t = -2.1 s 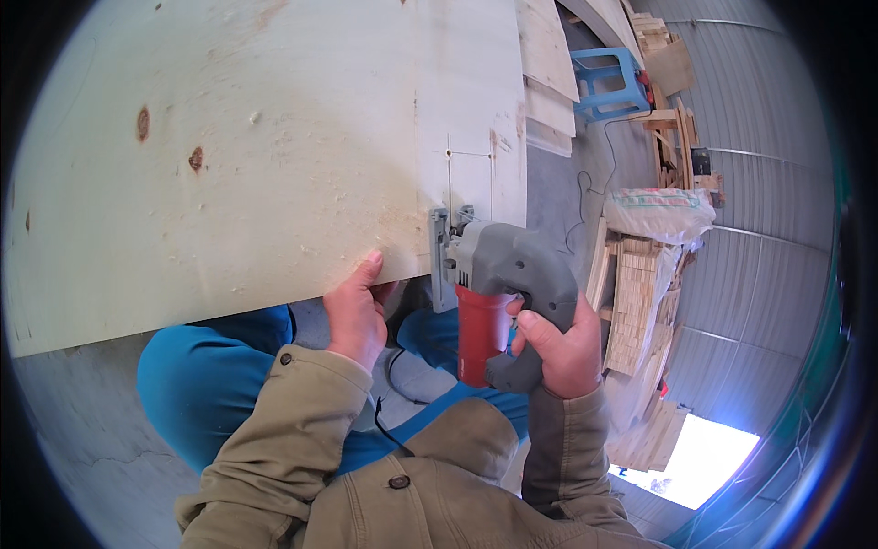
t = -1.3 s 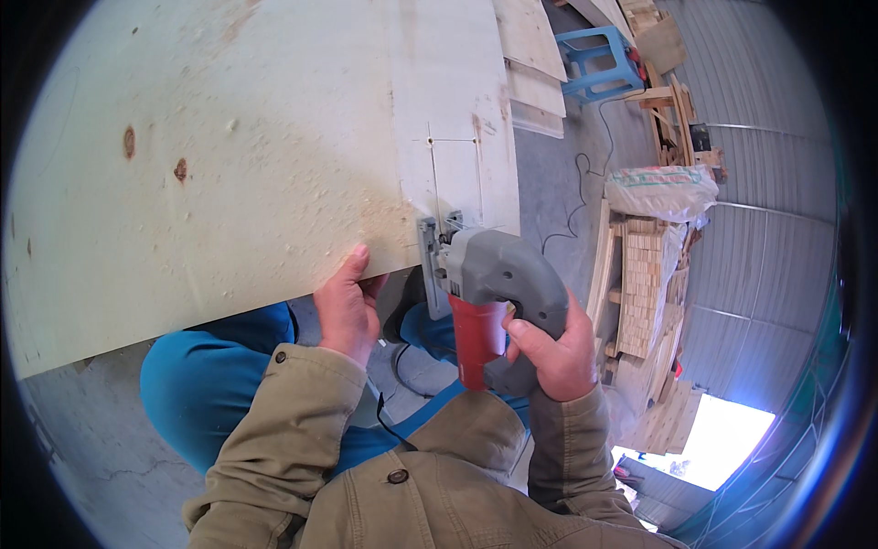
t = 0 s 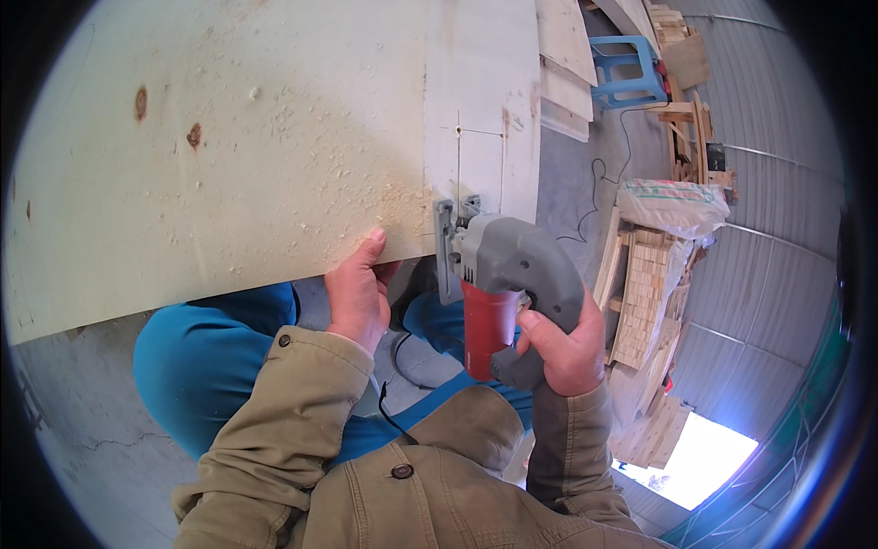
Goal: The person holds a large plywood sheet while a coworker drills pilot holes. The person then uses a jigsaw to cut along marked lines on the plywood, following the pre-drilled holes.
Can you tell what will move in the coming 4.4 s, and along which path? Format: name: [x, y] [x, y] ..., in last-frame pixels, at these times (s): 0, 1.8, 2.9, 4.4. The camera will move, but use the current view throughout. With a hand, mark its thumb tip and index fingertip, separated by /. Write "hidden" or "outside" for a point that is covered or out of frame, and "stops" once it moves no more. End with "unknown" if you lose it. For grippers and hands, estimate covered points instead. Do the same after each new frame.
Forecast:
red and gray jigsaw: [505, 279] [507, 206] [513, 225] [621, 286]
right hand: [528, 313]/[536, 291] [546, 222]/[543, 199] [542, 243]/[544, 227] [659, 325]/[661, 289]

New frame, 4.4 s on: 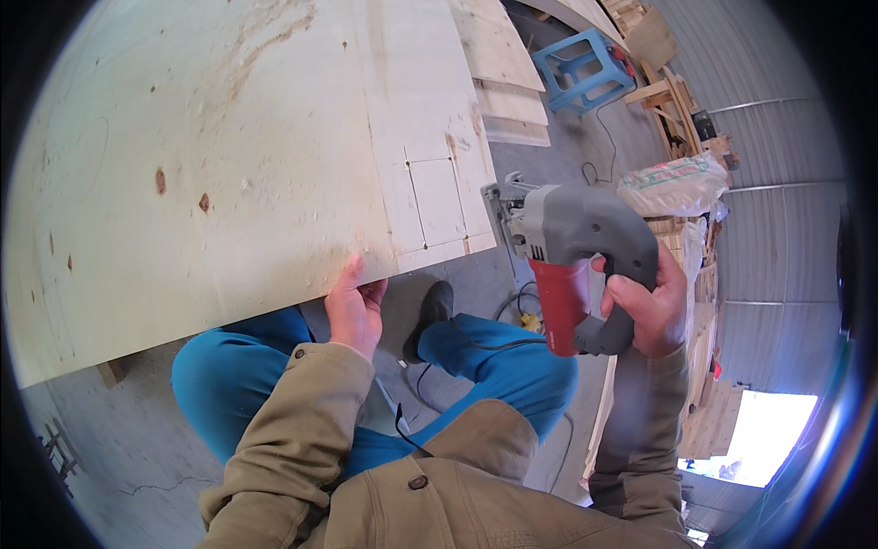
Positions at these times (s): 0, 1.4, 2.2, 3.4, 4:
red and gray jigsaw: [569, 254] [525, 152] [512, 192] [482, 193] [483, 193]
left hand: [356, 258]/[356, 251] [344, 269]/[349, 262] [288, 312]/[305, 306] [305, 306]/[315, 298] [303, 303]/[319, 298]
right hand: [618, 280]/[616, 247] [575, 167]/[563, 142] [571, 205]/[559, 175] [532, 203]/[535, 186] [532, 200]/[527, 180]

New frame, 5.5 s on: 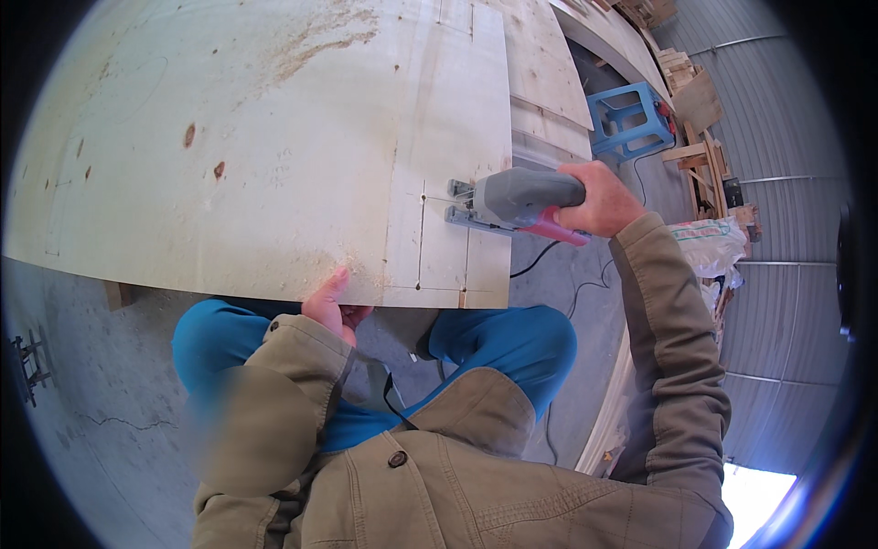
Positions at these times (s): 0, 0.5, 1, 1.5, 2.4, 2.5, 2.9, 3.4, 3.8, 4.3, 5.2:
red and gray jigsaw: [519, 202] [516, 200] [513, 199] [509, 198] [498, 194] [497, 194] [492, 192] [486, 190] [480, 188] [480, 187] [555, 206]
right hand: [562, 214]/[562, 198] [561, 213]/[559, 197] [554, 210]/[556, 195] [549, 209]/[552, 194] [545, 206]/[535, 187] [544, 206]/[536, 188] [536, 202]/[535, 187] [531, 201]/[531, 186] [525, 200]/[525, 183] [528, 198]/[527, 183] [615, 229]/[613, 206]

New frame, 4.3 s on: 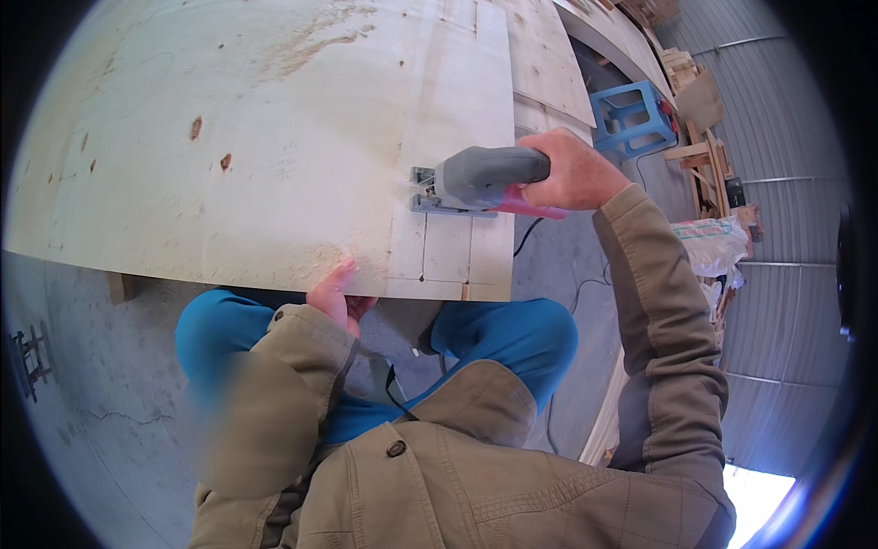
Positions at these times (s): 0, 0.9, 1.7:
red and gray jigsaw: [483, 180] [556, 197] [557, 301]
left hand: [348, 260]/[355, 258] [348, 254]/[356, 253] [307, 249]/[319, 240]
right hand: [530, 190]/[529, 176] [615, 220]/[612, 197] [594, 325]/[598, 302]

